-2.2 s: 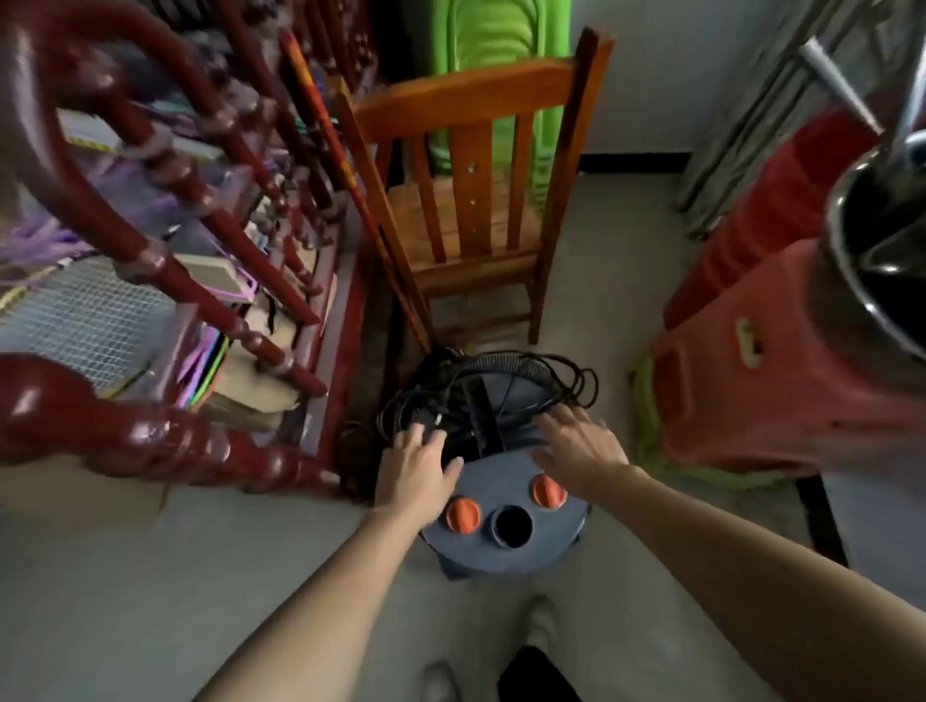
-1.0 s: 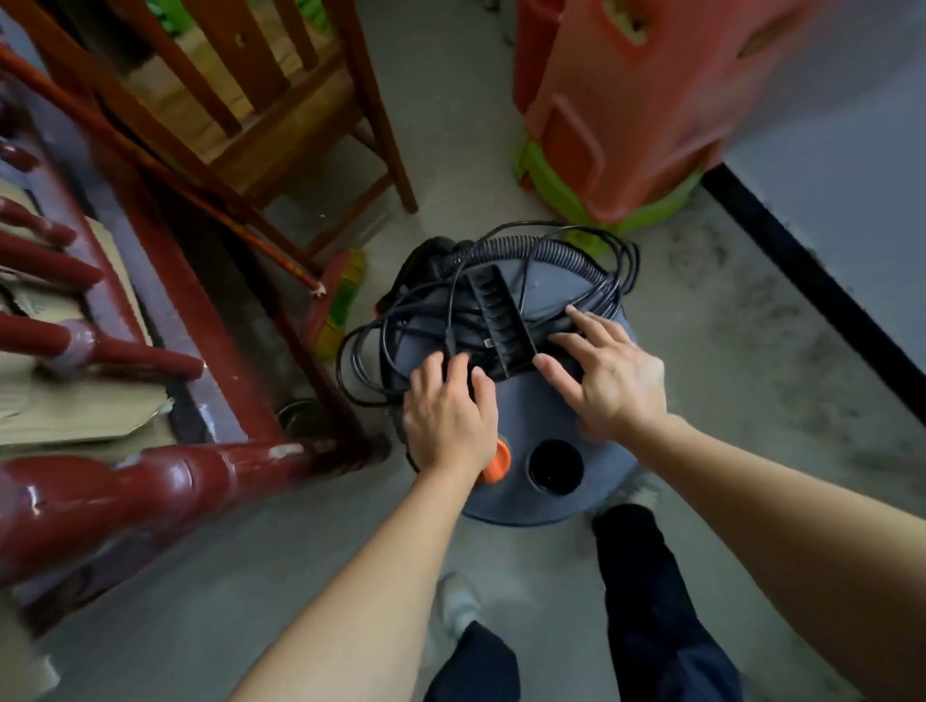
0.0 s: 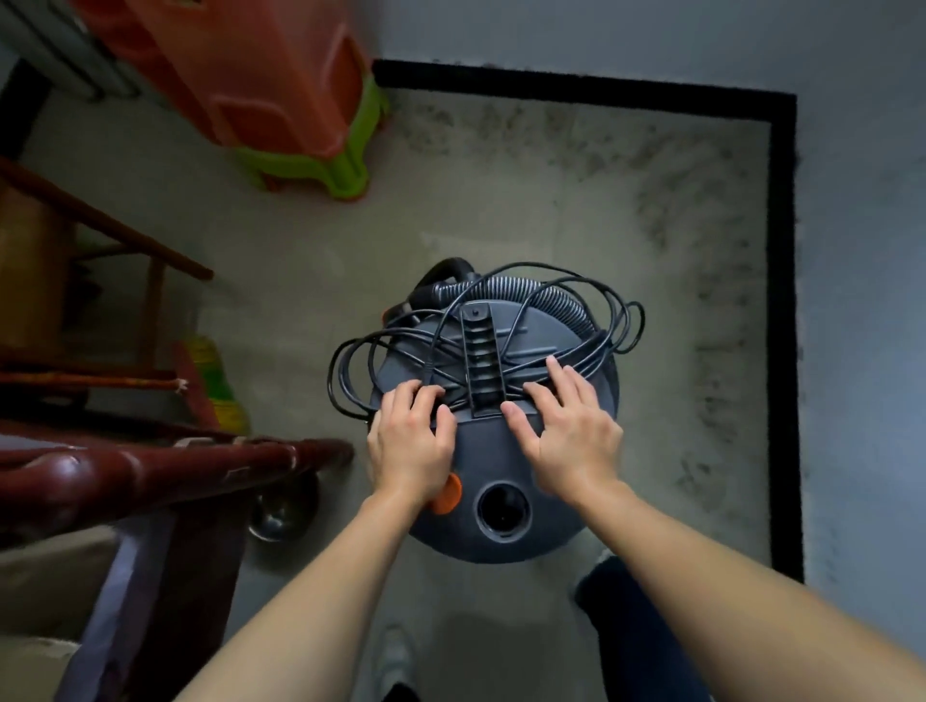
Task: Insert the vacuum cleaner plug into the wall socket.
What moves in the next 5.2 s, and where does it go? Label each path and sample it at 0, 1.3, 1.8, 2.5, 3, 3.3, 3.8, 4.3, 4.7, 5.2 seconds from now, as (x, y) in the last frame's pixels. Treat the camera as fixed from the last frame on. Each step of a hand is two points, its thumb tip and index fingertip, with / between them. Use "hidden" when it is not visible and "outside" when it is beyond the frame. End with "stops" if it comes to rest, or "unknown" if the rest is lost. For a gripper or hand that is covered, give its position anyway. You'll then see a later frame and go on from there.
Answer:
grey canister vacuum cleaner: (492, 423) outside stops
black power cord with plug: (485, 355) (458, 611) (529, 651) (576, 485) (554, 413) (512, 330) (565, 111) (663, 10) (680, 115) (707, 206)
black ribbed vacuum hose with handle: (514, 291) (497, 576) stops
left hand: (443, 408)/(438, 396) (334, 624)/(324, 583) (363, 617)/(370, 608) (416, 477)/(425, 467) (303, 324)/(308, 323) (345, 147)/(360, 123) outside outside outside (745, 60)/(737, 61)
right hand: (510, 401)/(528, 388) outside/(499, 680) outside (670, 612)/(667, 604) (624, 447)/(595, 438) (607, 292)/(581, 247) outside outside outside (916, 132)/(907, 120)

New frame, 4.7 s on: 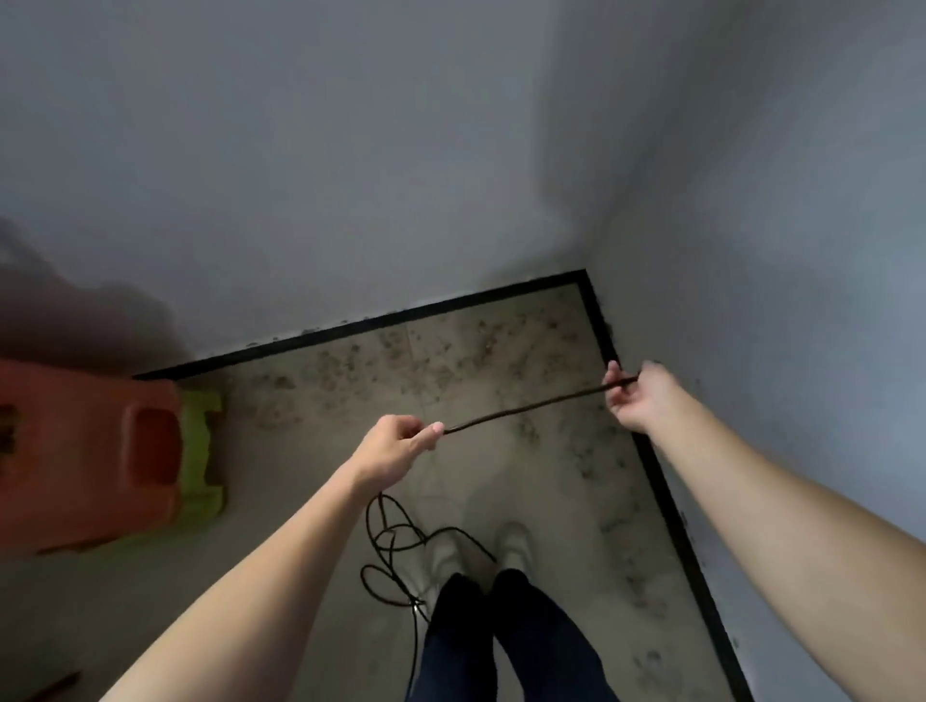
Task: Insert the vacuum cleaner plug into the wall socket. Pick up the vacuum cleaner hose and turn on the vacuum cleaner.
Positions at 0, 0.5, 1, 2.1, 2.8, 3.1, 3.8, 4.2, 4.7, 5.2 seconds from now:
black power cord with plug: (492, 417) (547, 432) (560, 448) (560, 437) (502, 493) (474, 516) (437, 543) stops
left hand: (441, 424)/(426, 452) (523, 404)/(515, 417) (550, 416)/(545, 426) (551, 411)/(544, 421) (477, 508)/(470, 506) (424, 599)/(419, 596) outside outside outside outside
right hand: (646, 367)/(612, 364) (683, 405)/(672, 404) (670, 393)/(665, 396) (679, 384)/(674, 384) (560, 445)/(563, 434) (510, 534)/(504, 519) outside outside outside outside

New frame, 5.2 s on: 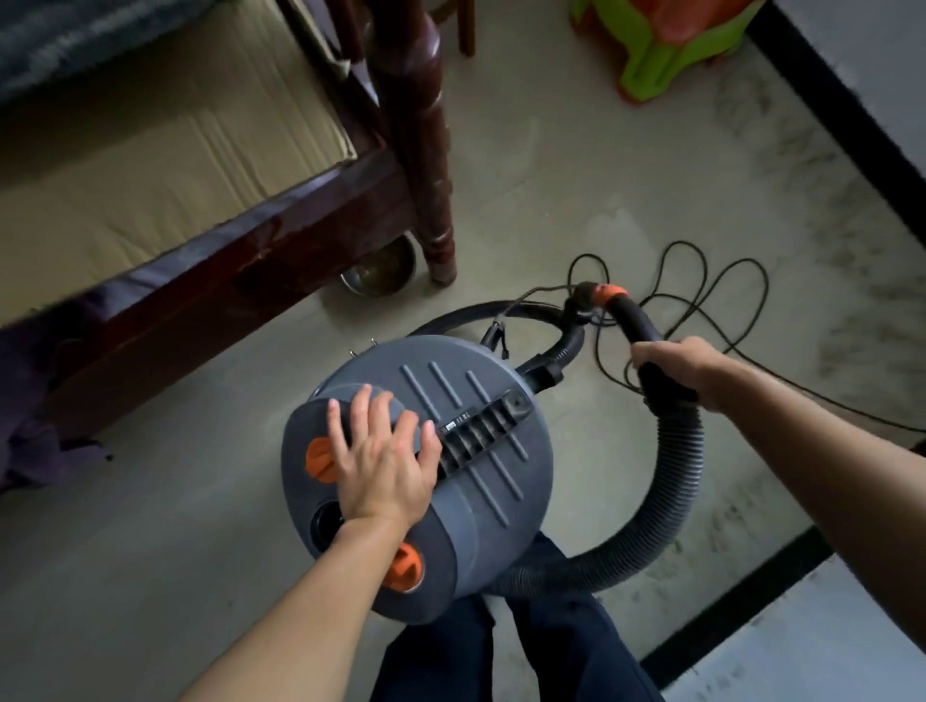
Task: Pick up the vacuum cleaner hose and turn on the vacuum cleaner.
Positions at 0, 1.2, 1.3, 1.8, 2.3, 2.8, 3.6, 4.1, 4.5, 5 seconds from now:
black ribbed vacuum hose with handle: (673, 485) (285, 609) (275, 611) (399, 586) (470, 472) (440, 414) (445, 417) (494, 475) (778, 470) outside
left hand: (422, 422)/(408, 437) (219, 495)/(222, 517) (226, 472)/(229, 485) (357, 400)/(336, 367) (329, 465)/(314, 451) (310, 463)/(322, 446) (391, 573)/(402, 552) (391, 454)/(410, 452) (698, 327)/(609, 285) outside
right hand: (632, 368)/(642, 376) (414, 632)/(406, 665) (406, 656)/(408, 674) (597, 648)/(605, 687) (661, 556)/(666, 581) (587, 496)/(581, 499) (573, 493)/(560, 502) (693, 547)/(695, 552) outside outside

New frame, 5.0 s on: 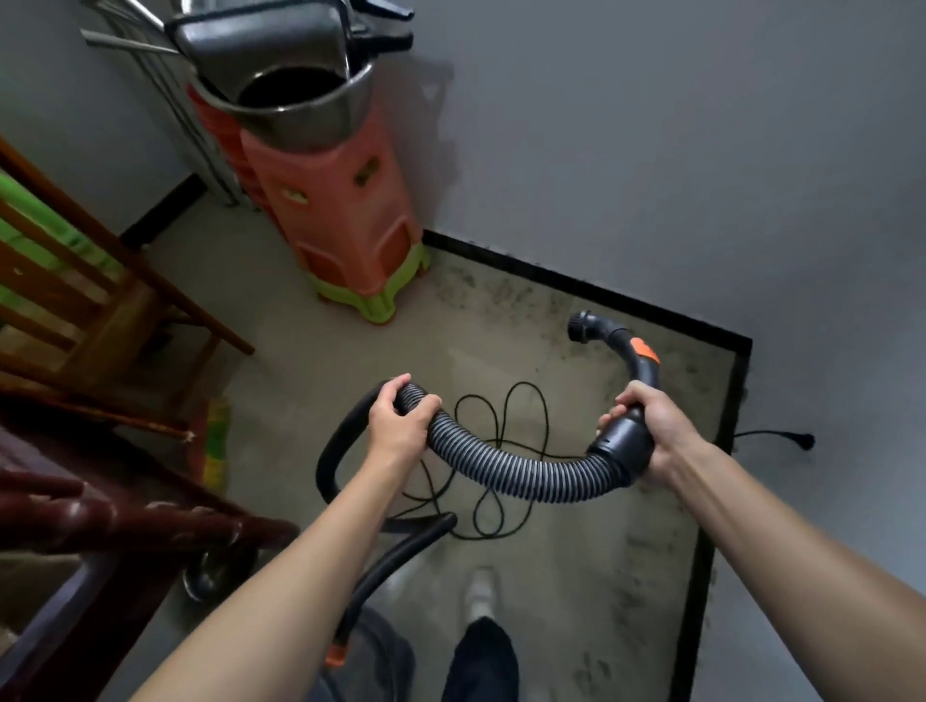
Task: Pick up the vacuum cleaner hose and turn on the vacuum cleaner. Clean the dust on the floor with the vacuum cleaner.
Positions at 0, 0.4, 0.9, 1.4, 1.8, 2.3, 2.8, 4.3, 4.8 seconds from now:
black ribbed vacuum hose with handle: (521, 478) (509, 335) (500, 249) (491, 249) (472, 288) (453, 306) (458, 307) (442, 340) (467, 324)
left hand: (435, 400)/(412, 376) (433, 291)/(428, 287) (458, 270)/(448, 255) (453, 269)/(450, 261) (440, 306)/(440, 302) (431, 328)/(428, 321) (438, 330)/(434, 324) (410, 364)/(409, 354) (440, 349)/(439, 341)
right hand: (612, 403)/(626, 407) (575, 286)/(585, 283) (543, 202)/(547, 198) (511, 213)/(513, 209) (475, 249)/(477, 252) (450, 268)/(452, 266) (455, 267)/(458, 265) (445, 304)/(445, 304) (469, 287)/(470, 283)

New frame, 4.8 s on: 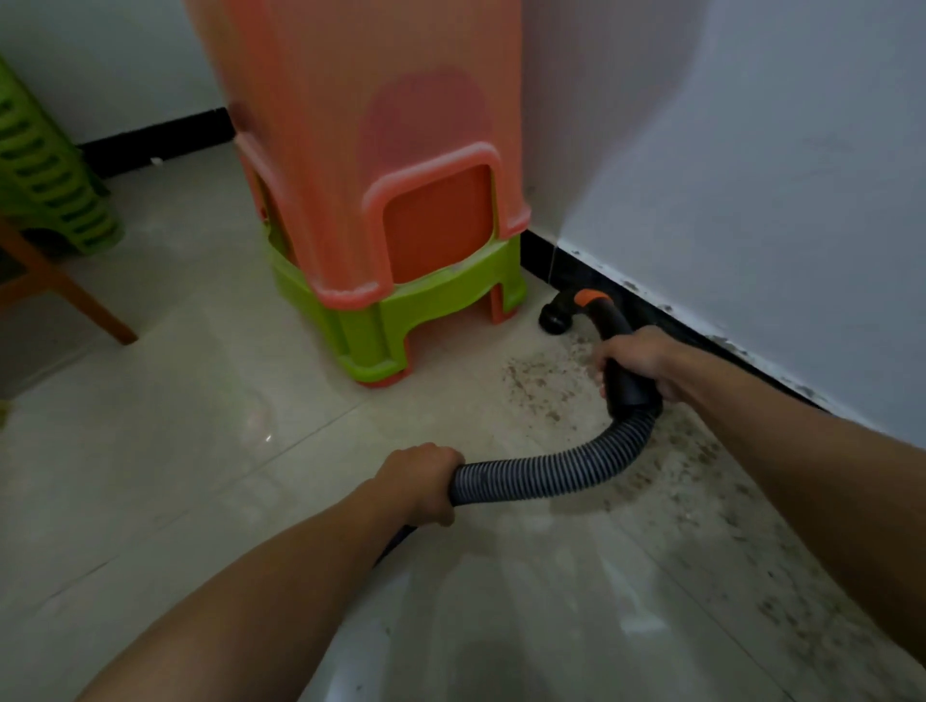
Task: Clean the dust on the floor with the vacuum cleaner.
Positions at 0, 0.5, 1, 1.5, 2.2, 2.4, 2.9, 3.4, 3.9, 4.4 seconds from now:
black ribbed vacuum hose with handle: (553, 473) (615, 463) (588, 470) (638, 540) (541, 529) (540, 543) (648, 607) (604, 613) (563, 625) (604, 675)
left hand: (450, 513)/(459, 485) (508, 474)/(510, 452) (477, 484)/(482, 459) (515, 538)/(523, 510) (422, 549)/(432, 520) (415, 562)/(423, 530) (481, 571)/(490, 541) (427, 587)/(434, 555) (379, 597)/(387, 555) (405, 614)/(414, 576)
right hand: (597, 374)/(603, 364) (659, 373)/(668, 371) (640, 384)/(641, 384) (700, 446)/(695, 441) (591, 425)/(596, 408) (581, 434)/(585, 421) (706, 504)/(704, 504) (659, 503)/(655, 490) (623, 514)/(618, 502) (641, 551)/(632, 524)

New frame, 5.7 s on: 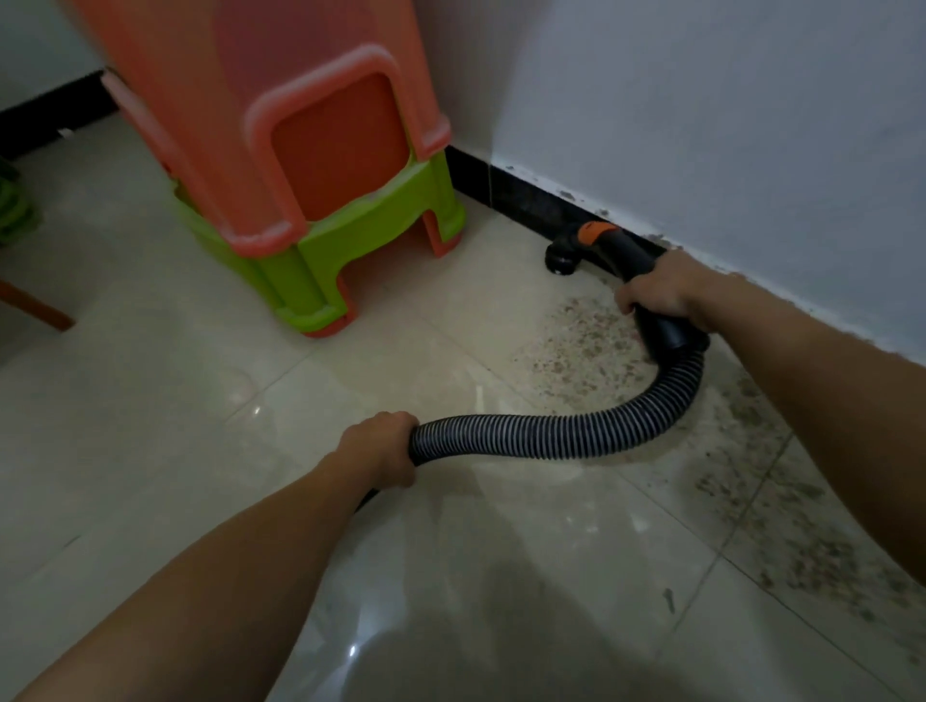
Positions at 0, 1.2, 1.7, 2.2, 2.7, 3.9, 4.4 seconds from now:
black ribbed vacuum hose with handle: (564, 436) (556, 478) (667, 529) (636, 555) (568, 551) (596, 611) (666, 664)
left hand: (409, 474)/(417, 444) (396, 501)/(404, 463) (477, 525)/(485, 482) (456, 535)/(458, 489) (409, 543)/(409, 498) (399, 575)/(407, 535) (426, 588)/(435, 544)
right hand: (620, 314)/(640, 300) (656, 379)/(661, 379) (782, 427)/(784, 434) (711, 453)/(714, 446) (631, 441)/(635, 427) (661, 487)/(660, 460) (753, 539)/(745, 509)

